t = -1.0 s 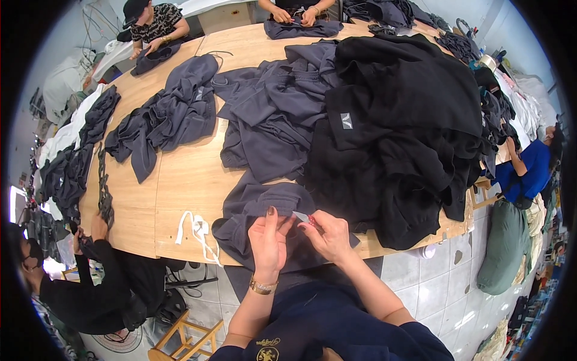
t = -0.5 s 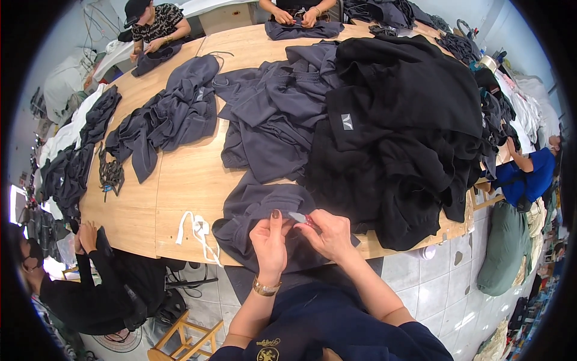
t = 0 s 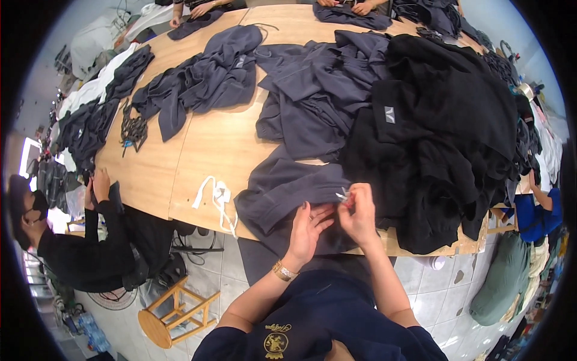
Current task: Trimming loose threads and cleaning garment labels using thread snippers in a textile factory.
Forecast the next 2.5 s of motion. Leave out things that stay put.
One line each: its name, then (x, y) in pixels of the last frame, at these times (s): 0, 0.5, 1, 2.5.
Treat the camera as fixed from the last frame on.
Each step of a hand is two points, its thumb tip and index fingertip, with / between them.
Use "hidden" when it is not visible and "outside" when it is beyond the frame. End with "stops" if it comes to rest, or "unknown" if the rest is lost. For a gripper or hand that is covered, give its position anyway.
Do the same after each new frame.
dark gray shorts: (290, 199) (301, 204) (307, 204) (304, 197)
red thread snippers: (346, 198) (356, 176) (375, 171) (377, 186)
left hand: (302, 204)/(321, 199) (283, 211)/(275, 193) (256, 178)/(258, 177) (253, 191)/(275, 182)
right hand: (342, 204)/(350, 197) (348, 182)/(352, 181) (358, 183)/(368, 185) (359, 190)/(366, 195)

